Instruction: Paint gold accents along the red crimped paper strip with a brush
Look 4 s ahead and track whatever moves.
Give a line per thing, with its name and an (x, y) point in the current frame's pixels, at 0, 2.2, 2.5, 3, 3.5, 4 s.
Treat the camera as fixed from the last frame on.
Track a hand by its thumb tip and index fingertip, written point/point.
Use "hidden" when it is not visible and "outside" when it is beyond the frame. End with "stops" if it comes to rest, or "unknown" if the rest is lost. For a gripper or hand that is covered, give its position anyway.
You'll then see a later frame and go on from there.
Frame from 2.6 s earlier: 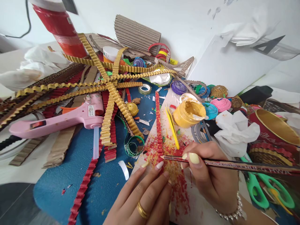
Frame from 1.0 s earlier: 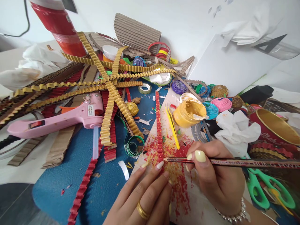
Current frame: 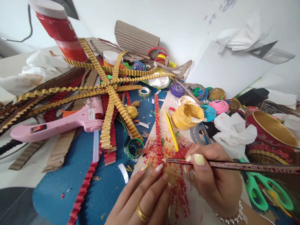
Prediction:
red and black pencil-like paintbrush: (222, 165) (274, 131) (236, 158) (224, 168) (218, 177) (216, 175)
right hand: (193, 157)/(190, 166) (258, 120)/(247, 134) (198, 153)/(195, 160) (189, 158)/(185, 166) (184, 166)/(178, 171) (184, 165)/(178, 170)

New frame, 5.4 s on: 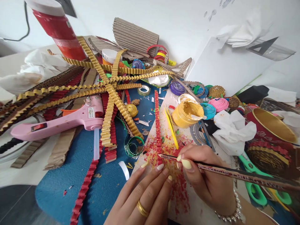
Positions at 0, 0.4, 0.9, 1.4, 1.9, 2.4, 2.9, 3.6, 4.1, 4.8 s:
red and black pencil-like paintbrush: (214, 169) (214, 169) (214, 168) (214, 167) (223, 162) (222, 163) (220, 162) (220, 162) (220, 146) (217, 137)
left hand: (157, 195)/(173, 183) (159, 198)/(172, 184) (158, 196)/(173, 184) (158, 195)/(173, 183) (156, 197)/(172, 183) (157, 198)/(172, 185) (168, 202)/(175, 183) (156, 197)/(172, 183) stops
right hand: (184, 160)/(178, 166) (186, 160)/(180, 165) (185, 160)/(180, 165) (185, 158)/(179, 164) (192, 156)/(189, 162) (192, 155)/(187, 162) (191, 154)/(186, 163) (192, 155)/(187, 164) (191, 144)/(195, 156) (213, 129)/(203, 140)

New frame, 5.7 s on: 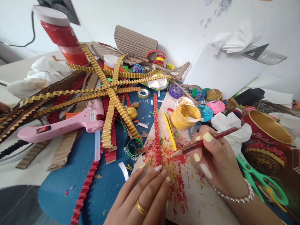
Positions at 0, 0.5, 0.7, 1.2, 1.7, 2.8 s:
red and black pencil-like paintbrush: (202, 142) (211, 141) (218, 162) (205, 184) (203, 184) (202, 184)
right hand: (201, 133)/(205, 149) (199, 141)/(202, 147) (197, 163)/(198, 157) (196, 176)/(183, 178) (191, 179)/(182, 178) (192, 178)/(183, 177)

